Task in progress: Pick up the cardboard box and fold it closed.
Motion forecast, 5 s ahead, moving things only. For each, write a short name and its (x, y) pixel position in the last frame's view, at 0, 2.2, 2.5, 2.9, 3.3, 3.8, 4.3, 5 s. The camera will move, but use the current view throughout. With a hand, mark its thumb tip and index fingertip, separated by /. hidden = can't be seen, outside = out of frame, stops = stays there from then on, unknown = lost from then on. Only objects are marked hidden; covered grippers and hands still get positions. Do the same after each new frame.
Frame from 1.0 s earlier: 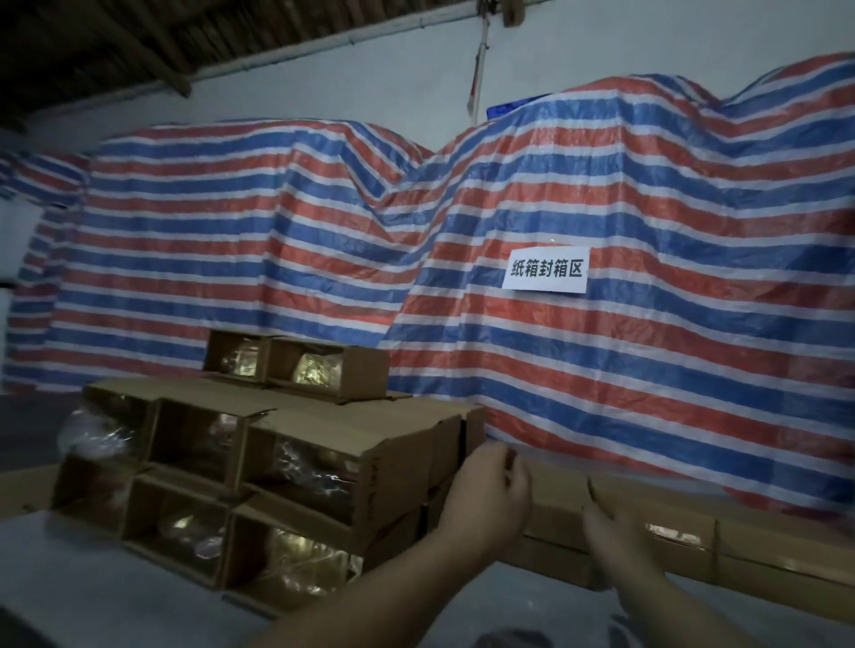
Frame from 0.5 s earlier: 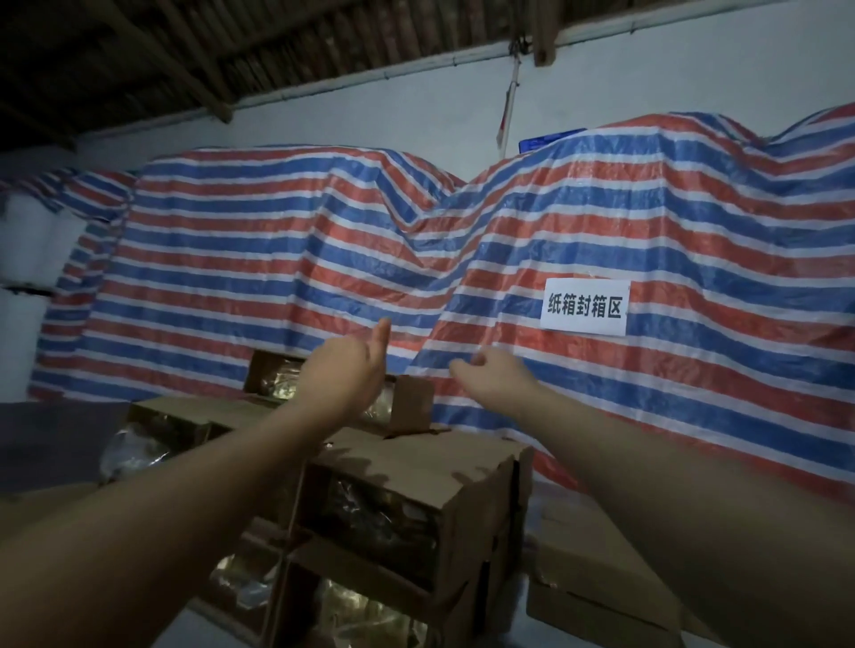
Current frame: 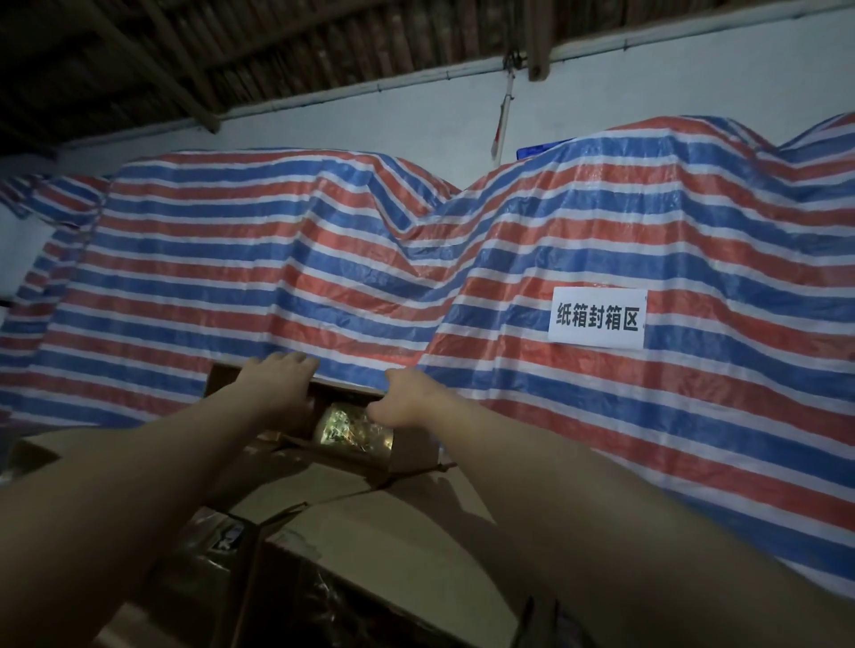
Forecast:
brown cardboard box: (367, 430) outside hidden hidden outside outside outside outside
right hand: (373, 409)/(385, 391) outside unknown

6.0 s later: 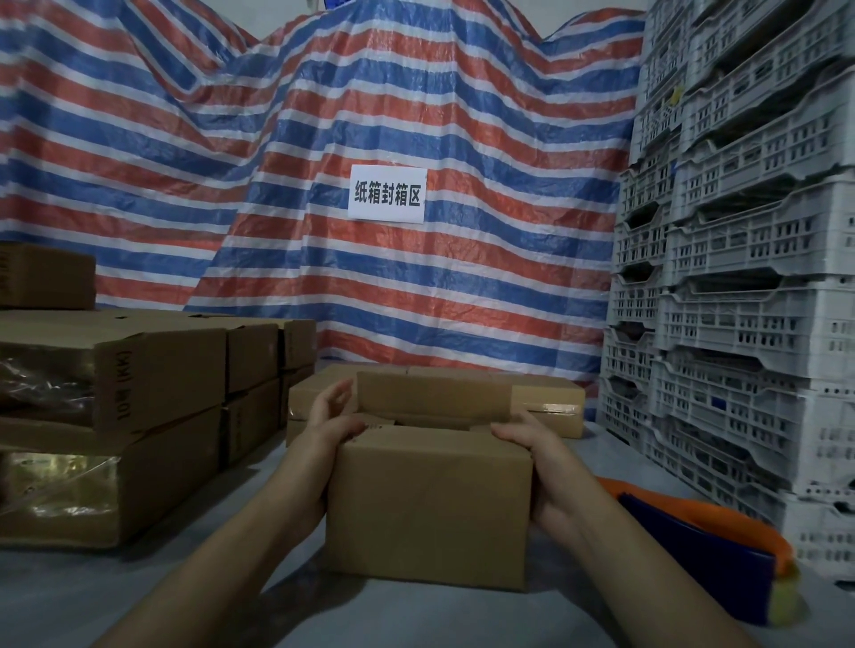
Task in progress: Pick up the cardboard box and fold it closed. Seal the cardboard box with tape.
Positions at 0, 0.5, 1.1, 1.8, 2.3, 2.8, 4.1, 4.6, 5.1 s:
orange and blue tape dispenser: (699, 548) (699, 548) (699, 548) (669, 533) (590, 391) (482, 361) (486, 375) (463, 388) (464, 388)
left hand: (365, 417)/(357, 375) (357, 417)/(380, 415) (492, 450)/(471, 415) (486, 445)/(467, 418) (446, 372)/(454, 409) (376, 341)/(416, 376) (361, 387)/(355, 372) (323, 396)/(331, 404) (336, 384)/(335, 402)
right hand: (484, 422)/(483, 401) (485, 415)/(471, 417) (490, 416)/(474, 421) (626, 494)/(669, 531) (598, 335)/(596, 392) (472, 301)/(465, 342) (453, 312)/(469, 351) (419, 335)/(439, 362) (428, 342)/(436, 365)

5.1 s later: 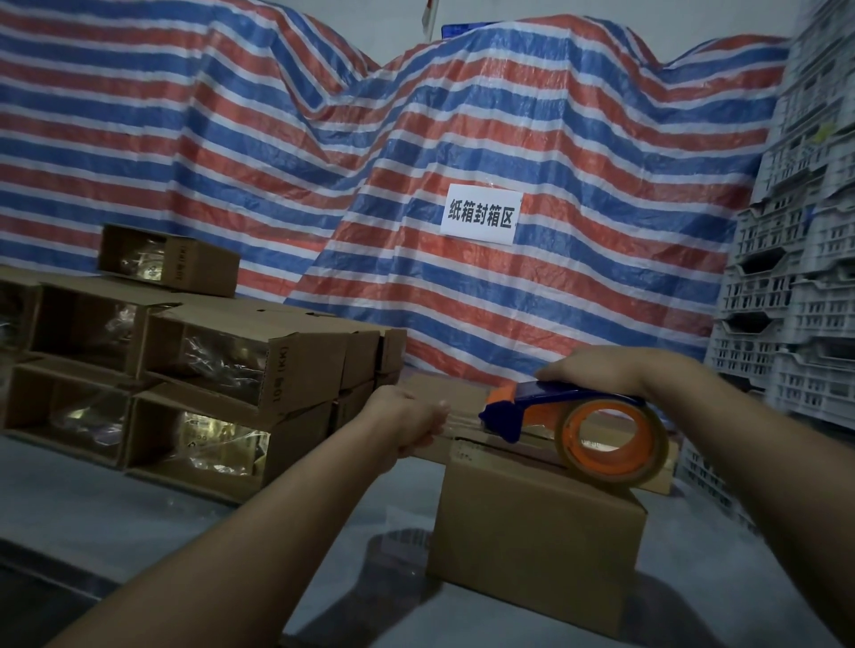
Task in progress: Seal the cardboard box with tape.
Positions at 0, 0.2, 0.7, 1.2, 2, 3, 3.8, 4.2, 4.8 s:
orange and blue tape dispenser: (577, 429) (576, 430) (570, 431) (569, 432) (570, 432) (667, 471) (736, 516) (772, 526) (753, 569)
left hand: (447, 402)/(443, 417) (443, 420)/(443, 430) (427, 442)/(435, 449) (446, 454)/(451, 468) (473, 436)/(464, 453) (556, 477)/(532, 446) (653, 525)/(617, 470) (653, 525)/(631, 465) (656, 528)/(628, 469)
right hand: (534, 375)/(540, 399) (535, 375)/(541, 398) (523, 369)/(539, 397) (529, 383)/(533, 402) (524, 375)/(533, 402) (602, 410)/(624, 436) (672, 436)/(696, 478) (682, 453)/(720, 473) (722, 501)/(748, 518)

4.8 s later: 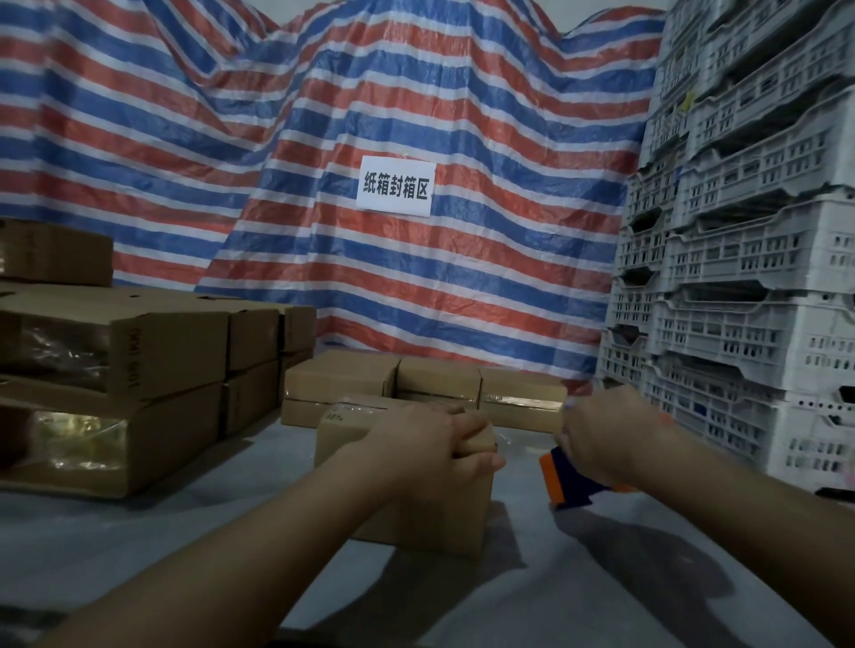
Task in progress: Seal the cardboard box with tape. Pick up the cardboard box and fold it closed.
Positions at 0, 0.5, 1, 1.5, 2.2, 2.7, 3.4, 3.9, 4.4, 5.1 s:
brown cardboard box: (407, 484) (409, 483) (408, 483) (406, 474) (409, 463) (431, 446) (435, 410) (436, 406) (435, 399) (435, 399)
orange and blue tape dispenser: (581, 478) (586, 519) (632, 514) stops
left hand: (502, 456)/(491, 410) (502, 453)/(491, 410) (501, 455)/(483, 411) (369, 368)/(346, 349) (357, 393)/(363, 410) (402, 375)/(393, 391) (429, 405)/(412, 381) (429, 404)/(411, 378) (348, 331)/(346, 335) (12, 200)/(16, 205)
right hand: (566, 427)/(588, 438) (576, 491)/(584, 490) (473, 338)/(458, 356) (497, 379)/(456, 394) (465, 428)/(467, 411) (462, 406)/(481, 403) (456, 410)/(459, 403) (452, 412)/(458, 393) (379, 369)/(378, 375) (127, 217)/(142, 234)

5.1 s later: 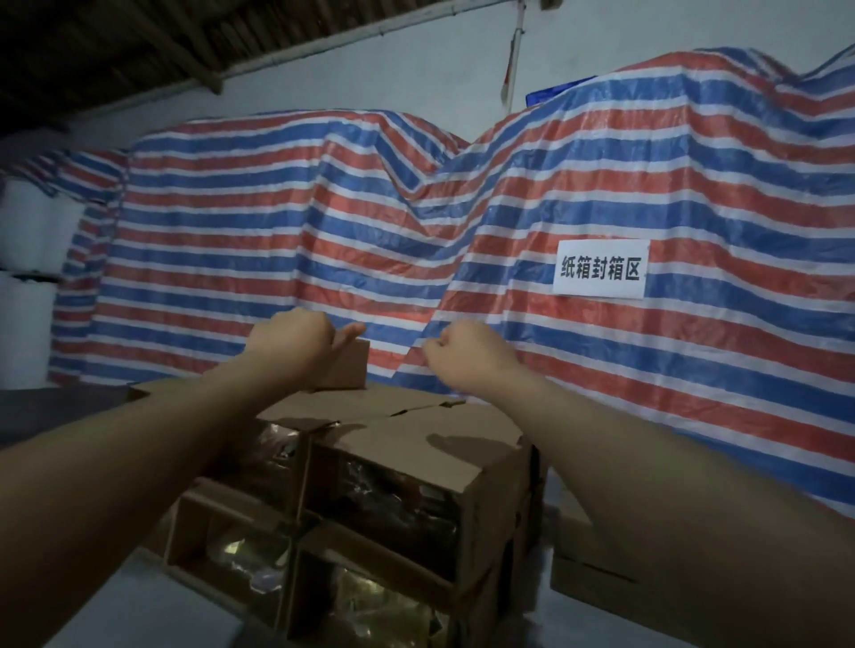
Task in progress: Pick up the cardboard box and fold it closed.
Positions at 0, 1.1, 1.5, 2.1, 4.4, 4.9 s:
brown cardboard box: (337, 365) (316, 342) (426, 290) outside outside outside
left hand: (349, 331)/(345, 333) (331, 294)/(334, 287) (447, 204)/(437, 217) (801, 289)/(795, 306) outside unknown
right hand: (434, 342)/(455, 362) (340, 299)/(351, 288) (476, 210)/(472, 213) outside outside outside

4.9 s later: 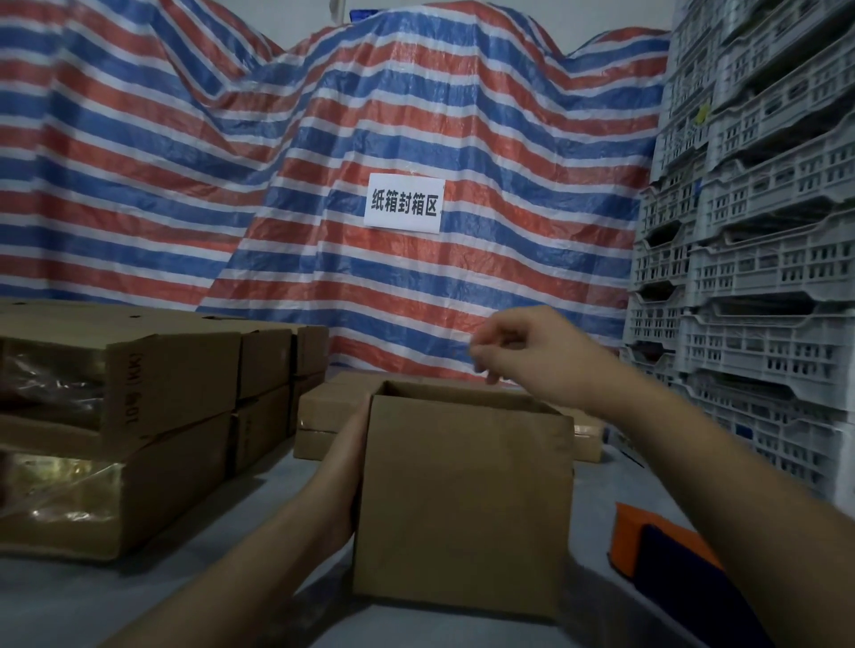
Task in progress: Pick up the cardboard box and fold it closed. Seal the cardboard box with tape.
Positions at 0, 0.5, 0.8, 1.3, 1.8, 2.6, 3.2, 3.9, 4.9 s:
brown cardboard box: (465, 501) (468, 504) (465, 502) (466, 504) (480, 500) (468, 514) stops
orange and blue tape dispenser: (681, 568) (681, 568) (681, 568) (681, 568) (681, 568) (681, 568) (681, 568) (739, 617) (638, 407)
right hand: (464, 351)/(462, 356) (425, 401)/(428, 375) (565, 339)/(541, 350) (528, 433)/(516, 461) (557, 446)/(538, 455) (521, 434)/(514, 402) (525, 435)/(506, 438) (648, 507)/(708, 551) (627, 344)/(631, 410)

